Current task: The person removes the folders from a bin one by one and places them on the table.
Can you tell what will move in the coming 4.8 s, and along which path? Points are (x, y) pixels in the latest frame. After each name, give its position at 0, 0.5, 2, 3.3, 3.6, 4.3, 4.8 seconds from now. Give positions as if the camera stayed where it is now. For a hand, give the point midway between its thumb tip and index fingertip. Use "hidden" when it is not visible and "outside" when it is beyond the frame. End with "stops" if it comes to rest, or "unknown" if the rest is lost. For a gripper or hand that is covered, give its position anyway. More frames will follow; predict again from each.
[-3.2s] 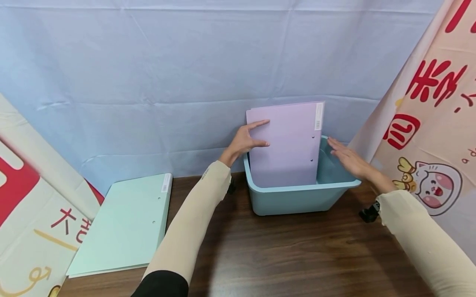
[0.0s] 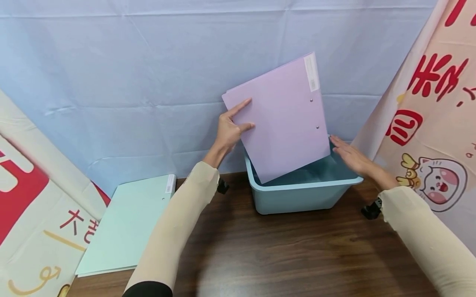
purple folder: (281, 120) (279, 112) (254, 91) (205, 113) (195, 124) (179, 138) (173, 153)
left hand: (259, 113) (254, 106) (222, 86) (172, 106) (165, 113) (147, 122) (143, 131)

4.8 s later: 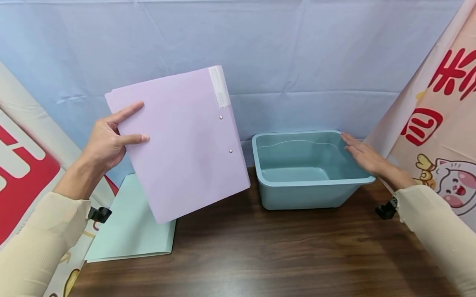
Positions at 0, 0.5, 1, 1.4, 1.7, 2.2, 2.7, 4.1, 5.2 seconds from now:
purple folder: (181, 145) (188, 163) (198, 177) (203, 182) (206, 187) (211, 193) (214, 197) (218, 204) (219, 207)
left hand: (152, 122) (164, 136) (180, 148) (187, 153) (190, 157) (196, 163) (201, 168) (206, 179) (205, 181)

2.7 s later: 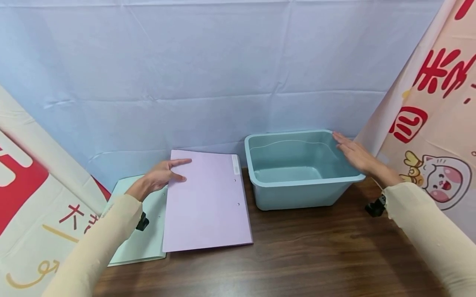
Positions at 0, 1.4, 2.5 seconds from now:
purple folder: (207, 200) (212, 206) (213, 210)
left hand: (194, 171) (200, 182) (198, 184)

